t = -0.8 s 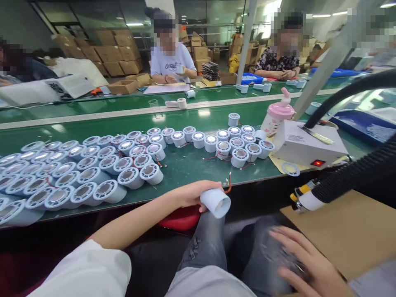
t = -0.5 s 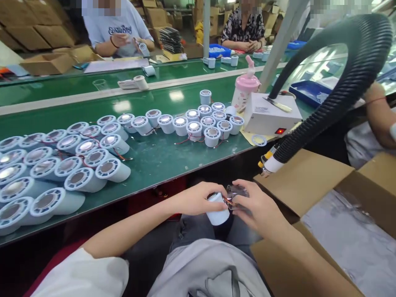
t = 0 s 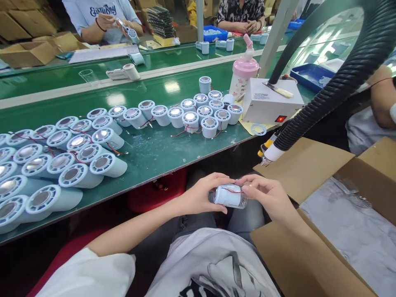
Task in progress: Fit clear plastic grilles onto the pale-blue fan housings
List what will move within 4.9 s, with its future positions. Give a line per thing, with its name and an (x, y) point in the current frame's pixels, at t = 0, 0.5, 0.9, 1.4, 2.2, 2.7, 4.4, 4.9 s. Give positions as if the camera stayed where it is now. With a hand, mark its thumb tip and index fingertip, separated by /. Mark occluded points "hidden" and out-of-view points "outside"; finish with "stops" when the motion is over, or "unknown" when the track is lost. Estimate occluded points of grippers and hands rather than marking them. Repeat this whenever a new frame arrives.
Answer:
clear plastic grille: (238, 196) (241, 198) (242, 200) (241, 201) (244, 205) (244, 203) hidden hidden
left hand: (230, 215)/(236, 183) (229, 215)/(236, 176) (229, 221)/(239, 180) (227, 222)/(238, 183) (226, 229)/(238, 187) (229, 222)/(236, 185) unknown
right hand: (243, 187)/(251, 200) (242, 210)/(240, 191) (243, 208)/(240, 189) (244, 195)/(240, 189) (241, 184)/(233, 203) (249, 190)/(232, 204) unknown

